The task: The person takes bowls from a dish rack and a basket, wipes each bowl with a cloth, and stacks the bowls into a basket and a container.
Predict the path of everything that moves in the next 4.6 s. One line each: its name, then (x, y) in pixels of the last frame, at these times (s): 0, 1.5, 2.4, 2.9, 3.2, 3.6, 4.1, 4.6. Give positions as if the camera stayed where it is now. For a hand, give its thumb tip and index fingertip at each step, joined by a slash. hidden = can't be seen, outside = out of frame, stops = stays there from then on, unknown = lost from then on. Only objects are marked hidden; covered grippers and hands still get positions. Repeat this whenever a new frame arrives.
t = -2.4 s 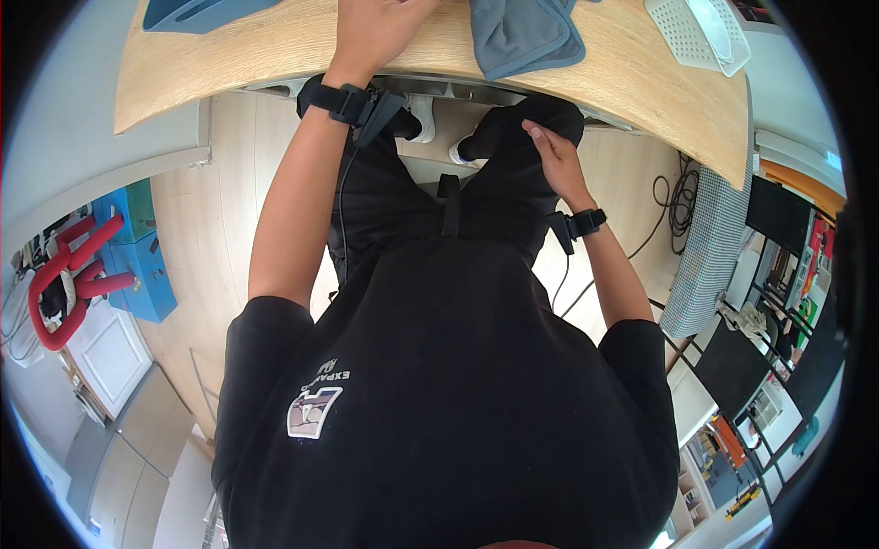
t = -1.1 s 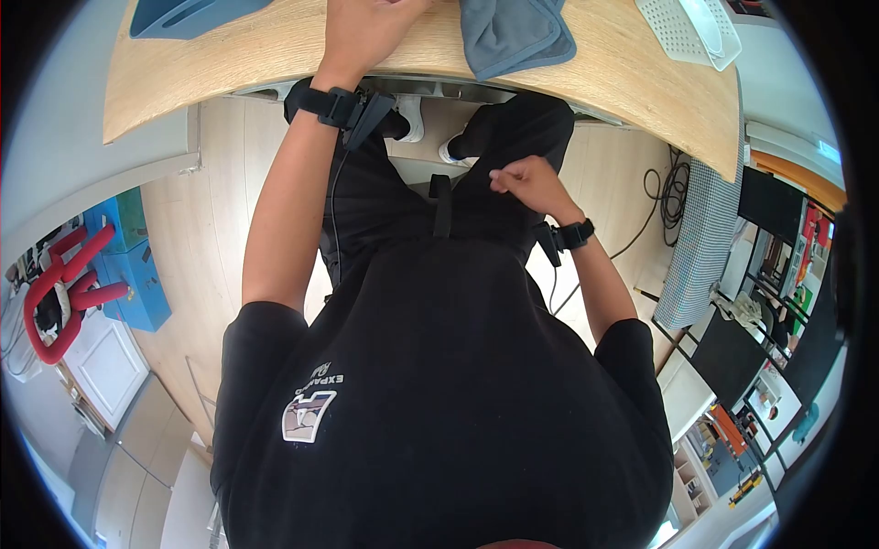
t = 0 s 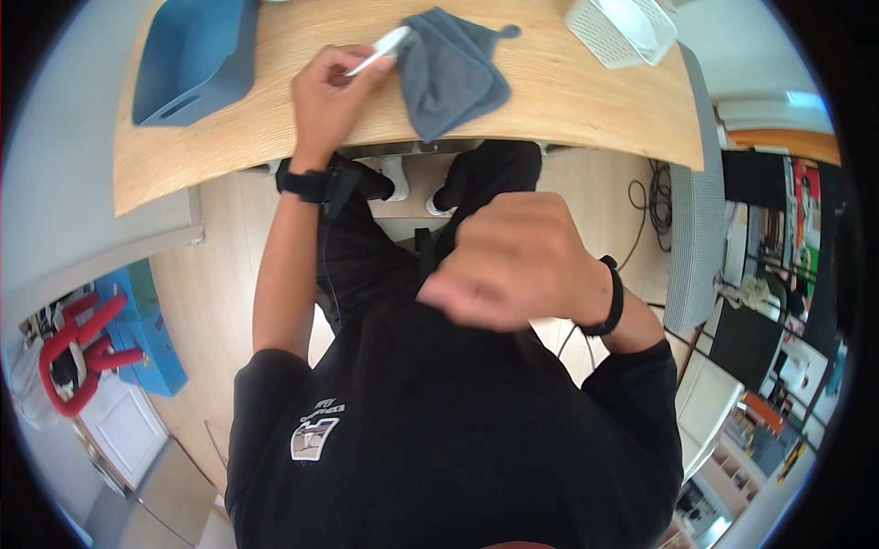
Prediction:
gray cloth: (450, 71) (423, 39) (439, 53) (417, 61) (409, 61) (404, 77) (410, 87) (419, 91)
small white saucer: (379, 49) (368, 57) (369, 53) (368, 45) (354, 34) (364, 31) (375, 52) (354, 29)
left hand: (385, 62)/(366, 68) (404, 86)/(364, 29) (376, 64)/(359, 66) (357, 55)/(373, 65) (341, 51)/(366, 57) (353, 54)/(372, 58) (373, 72)/(374, 77) (345, 49)/(367, 49)
right hand: (435, 281)/(466, 276) (396, 67)/(390, 60) (427, 29)/(428, 18) (408, 29)/(410, 16) (394, 50)/(396, 40) (385, 58)/(389, 49) (398, 32)/(400, 17) (393, 58)/(393, 53)

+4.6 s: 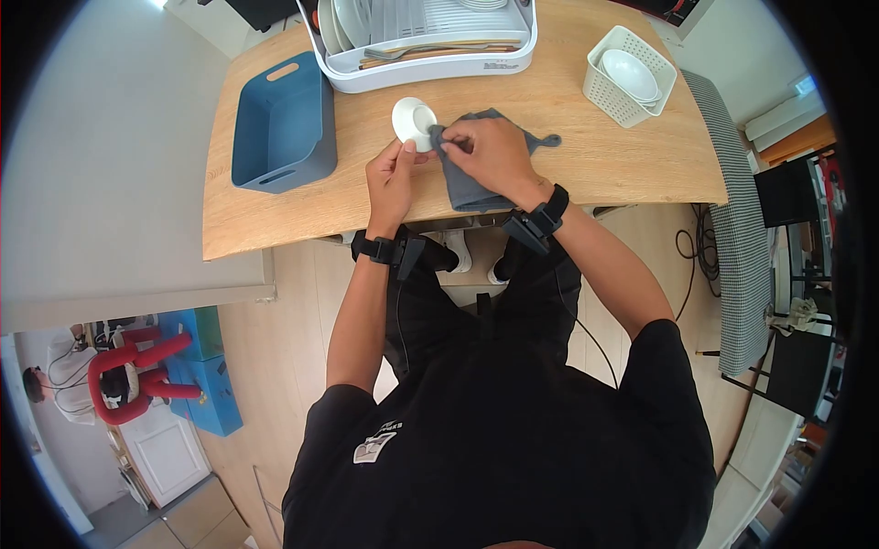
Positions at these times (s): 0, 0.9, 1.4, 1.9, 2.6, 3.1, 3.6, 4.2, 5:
gray cloth: (471, 172) (555, 94) (554, 123) stops
small white saucer: (415, 124) (437, 133) (438, 134) (499, 111) outside stops
left hand: (410, 141)/(427, 139) (428, 150)/(424, 144) (432, 154)/(426, 146) (474, 133)/(476, 117) outside outside outside (572, 35)/(570, 19) (634, 90)/(633, 81)
right hand: (447, 147)/(447, 142) (548, 129)/(543, 119) (663, 141)/(666, 139) (667, 149)/(681, 143) stops

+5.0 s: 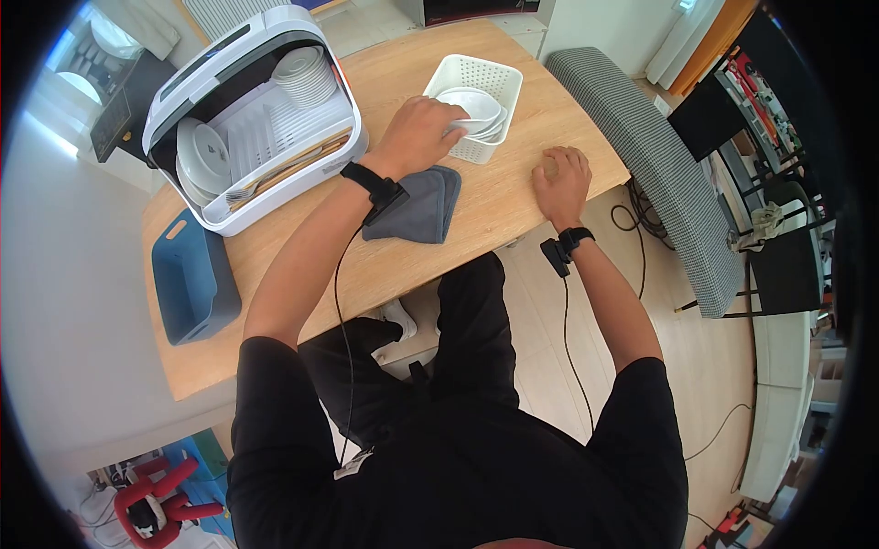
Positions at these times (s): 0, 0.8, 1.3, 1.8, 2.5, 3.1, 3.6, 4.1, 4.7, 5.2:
gray cloth: (419, 206) (419, 206) (419, 206) (419, 206) (380, 182) (318, 222) (328, 255) (337, 259) (327, 220) (339, 246)
white bowl with pointed lip: (470, 111) (330, 182) (293, 245) (287, 255) (292, 268) (291, 276) (288, 277) (284, 274) (281, 260) (264, 274)
left hand: (465, 131)/(464, 119) (325, 200)/(323, 186) (291, 280)/(293, 265) (306, 288)/(249, 262) (320, 287)/(254, 263) (328, 292)/(268, 259) (325, 291)/(263, 261) (324, 292)/(259, 261) (282, 279)/(295, 278) (249, 284)/(298, 280)
right hand: (542, 168)/(549, 154) (543, 167)/(547, 153) (541, 166)/(546, 154) (537, 166)/(542, 159) (369, 228)/(368, 218) (315, 267)/(308, 262) (282, 266)/(280, 257) (296, 281)/(292, 275) (294, 229)/(293, 208) (304, 239)/(302, 225)

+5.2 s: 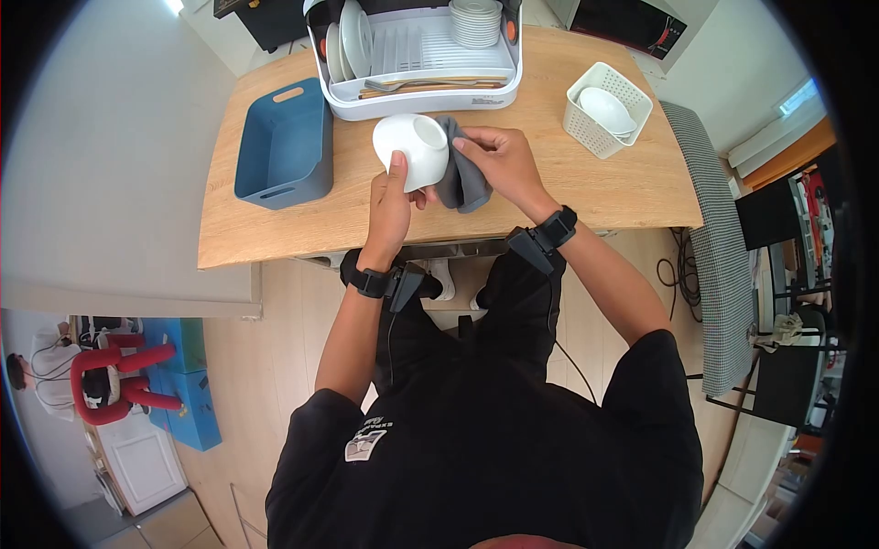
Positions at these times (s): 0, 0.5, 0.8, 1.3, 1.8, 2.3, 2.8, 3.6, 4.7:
gray cloth: (461, 170) (447, 190) (460, 186) (458, 192) (484, 160) (530, 169) stops
white bowl with pointed lip: (412, 150) (406, 159) (433, 194) (430, 163) (389, 171) (381, 137) (420, 79) (451, 49) (447, 51)
left hand: (397, 150)/(437, 173) (408, 149)/(411, 194) (430, 183)/(421, 221) (408, 152)/(421, 191) (389, 165)/(378, 188) (378, 156)/(374, 155) (400, 96)/(396, 81) (437, 61)/(440, 56) (480, 82)/(455, 61)
right hand: (457, 140)/(454, 130) (438, 171)/(437, 158) (444, 154)/(438, 142) (463, 153)/(459, 150) (499, 129)/(494, 123) (541, 180)/(540, 163) (642, 182)/(652, 168) stops

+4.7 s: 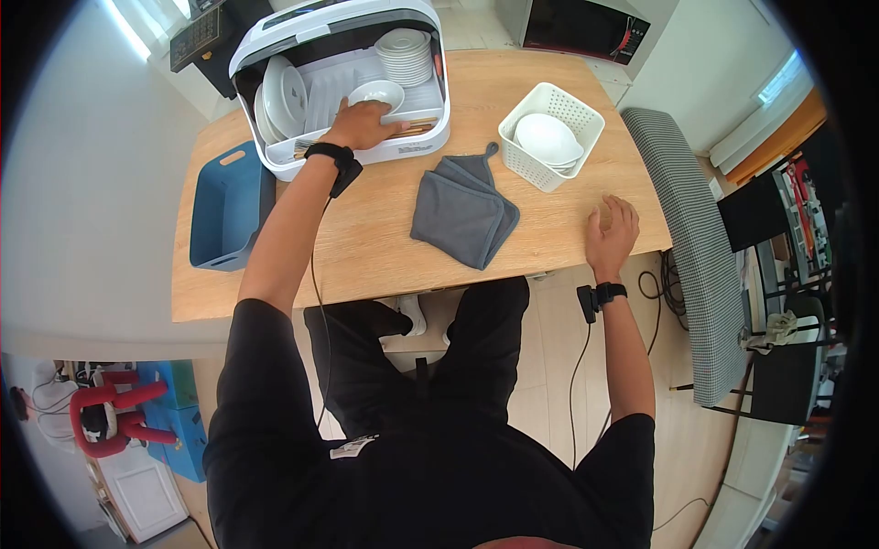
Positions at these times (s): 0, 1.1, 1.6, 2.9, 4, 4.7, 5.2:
gray cloth: (464, 210) (464, 210) (464, 210) (464, 210) (380, 207) (387, 235) (372, 235)
white bowl with pointed lip: (547, 139) (551, 139) (547, 147) (356, 221) (352, 234) stops
left hand: (407, 127)/(386, 106) (558, 187)/(553, 159) (535, 164)/(534, 144) (367, 256)/(311, 209) (370, 270)/(325, 215) stops
right hand: (598, 211)/(607, 197) (597, 211)/(607, 199) (598, 211)/(608, 199) (497, 215)/(504, 216) (371, 246)/(367, 239) (361, 238)/(358, 229) (342, 225)/(335, 213)

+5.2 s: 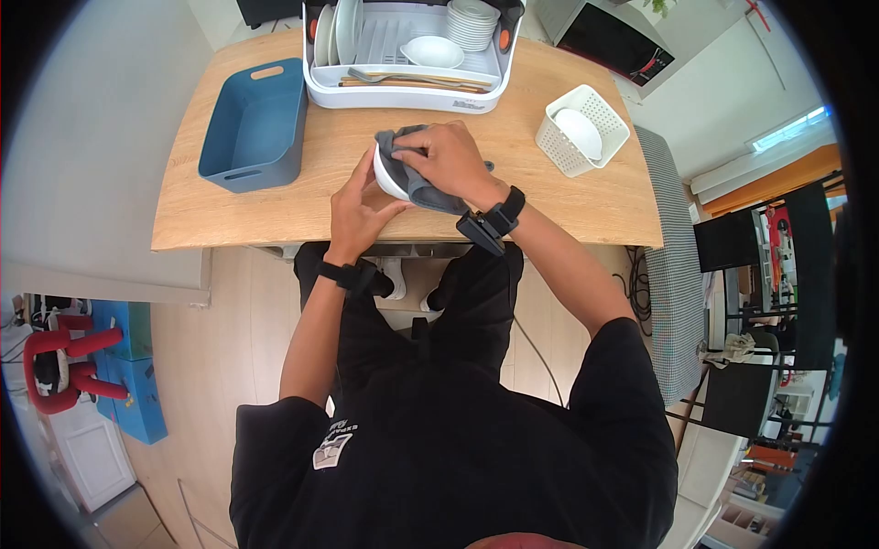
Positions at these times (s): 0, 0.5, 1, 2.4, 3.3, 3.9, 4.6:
gray cloth: (419, 176) (426, 184) (412, 166) (407, 171) (525, 117) (489, 177) (489, 177)
white bowl with pointed lip: (389, 172) (387, 162) (383, 170) (357, 151) (384, 158) (386, 158) (392, 154)
left hand: (413, 206)/(376, 145) (407, 200)/(373, 142) (407, 203)/(373, 141) (367, 172)/(349, 135) (399, 194)/(388, 153) (402, 193)/(381, 149) (402, 191)/(394, 154)
right hand: (400, 156)/(394, 143) (400, 178)/(390, 168) (400, 176)/(395, 168) (389, 179)/(392, 169) (533, 119)/(533, 99) (636, 204)/(647, 195) (638, 208)/(656, 209)

